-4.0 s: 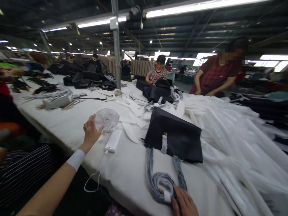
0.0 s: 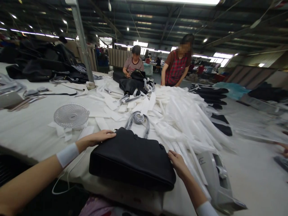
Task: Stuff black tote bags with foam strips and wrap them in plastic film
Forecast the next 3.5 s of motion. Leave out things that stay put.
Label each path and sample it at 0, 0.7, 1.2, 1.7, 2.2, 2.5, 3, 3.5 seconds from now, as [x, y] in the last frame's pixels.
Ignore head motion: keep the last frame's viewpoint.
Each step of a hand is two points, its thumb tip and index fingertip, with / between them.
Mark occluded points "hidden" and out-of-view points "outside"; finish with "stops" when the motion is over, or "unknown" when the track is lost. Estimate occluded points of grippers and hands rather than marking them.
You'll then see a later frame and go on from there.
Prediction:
black tote bag: [133, 159] [138, 155] [129, 151] [130, 151] [128, 154] [132, 151] [129, 151] [129, 151]
left hand: [118, 134]/[117, 134] [159, 140]/[155, 139] [155, 133]/[152, 134] [157, 131]/[158, 130] [159, 135]/[151, 136] [159, 124]/[151, 128] [157, 137]/[149, 136] [154, 128]/[151, 126]
right hand: [166, 151]/[164, 151] [168, 148]/[165, 148] [155, 142]/[143, 144] [147, 140]/[147, 142] [148, 184]/[157, 159] [151, 170]/[162, 155] [152, 168]/[153, 172] [144, 145]/[143, 144]

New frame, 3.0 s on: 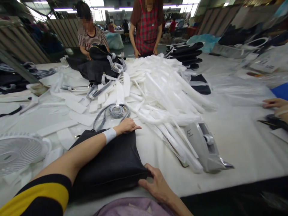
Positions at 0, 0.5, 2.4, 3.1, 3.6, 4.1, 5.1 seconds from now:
black tote bag: [110, 163] [110, 164] [124, 159] [123, 154] [120, 156] [122, 156] [119, 158]
left hand: [141, 128]/[133, 129] [134, 121]/[131, 119] [99, 135]/[98, 135] [99, 135]/[96, 134] [96, 155]/[94, 137] unknown
right hand: [139, 178]/[143, 177] [123, 153]/[125, 147] [134, 126]/[138, 127] [136, 124]/[140, 130] [136, 130]/[140, 129] [142, 144]/[144, 140] [140, 143]/[146, 147]

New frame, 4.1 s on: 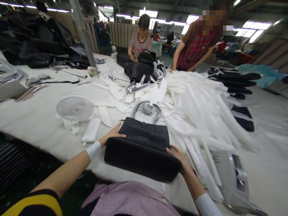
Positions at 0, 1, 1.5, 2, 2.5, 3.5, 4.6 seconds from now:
right hand: [166, 147]/[167, 145] [163, 146]/[167, 153] [151, 136]/[153, 138] [149, 141]/[148, 139] [149, 140]/[148, 138] [174, 129]/[175, 127] [223, 99]/[218, 104]

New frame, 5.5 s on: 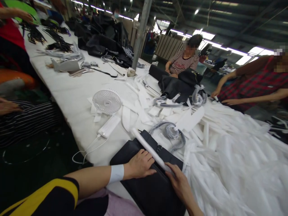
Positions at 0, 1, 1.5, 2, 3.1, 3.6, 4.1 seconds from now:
black tote bag: [151, 174] [149, 181] [149, 182] [147, 179] [155, 170] [200, 176] [152, 183]
clear plastic film strip: hidden hidden hidden outside hidden outside [172, 185]
left hand: [156, 173]/[153, 162] [158, 182]/[146, 164] [158, 179]/[147, 163] [156, 175]/[143, 162] unknown
right hand: [168, 171]/[164, 163] [177, 202]/[173, 208] [174, 202]/[170, 202] outside [168, 179]/[167, 170] unknown

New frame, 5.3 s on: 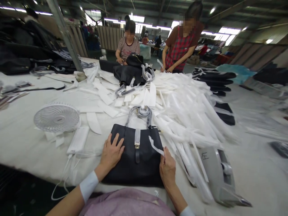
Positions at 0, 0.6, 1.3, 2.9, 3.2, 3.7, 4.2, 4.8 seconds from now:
black tote bag: [134, 156] [133, 157] [132, 154] [133, 144] [134, 147] [135, 155] stops
clear plastic film strip: [156, 147] [191, 148] [219, 172] stops
flat white foam insert: hidden hidden [218, 158] hidden [170, 153] [179, 143] [160, 144] [159, 143]
left hand: [122, 146]/[124, 138] [151, 162]/[158, 152] [174, 163]/[176, 153] [169, 158]/[168, 160] [161, 155]/[166, 149] [154, 149]/[155, 147] [155, 148]/[157, 147] [160, 152]/[159, 148]
right hand: [163, 155]/[163, 147] [171, 158]/[166, 154] [228, 165]/[225, 158] unknown

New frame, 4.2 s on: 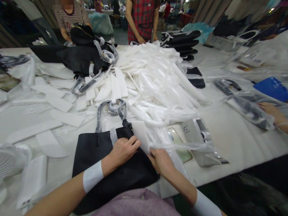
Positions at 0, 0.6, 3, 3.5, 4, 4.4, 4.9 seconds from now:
black tote bag: [112, 168] [114, 165] [111, 153] [108, 157] [104, 163] [93, 164] [97, 161]
flat white foam insert: [51, 144] [51, 144] [51, 144] [45, 141] [16, 147] [65, 164] [57, 155]
left hand: [136, 146]/[138, 143] [143, 147]/[141, 142] [137, 126]/[141, 121] [60, 139]/[50, 136] [10, 171]/[2, 157] [61, 183]/[65, 180] [60, 180]/[58, 188]
right hand: [147, 154]/[152, 161] [151, 161]/[148, 156] [134, 140]/[134, 137] unknown

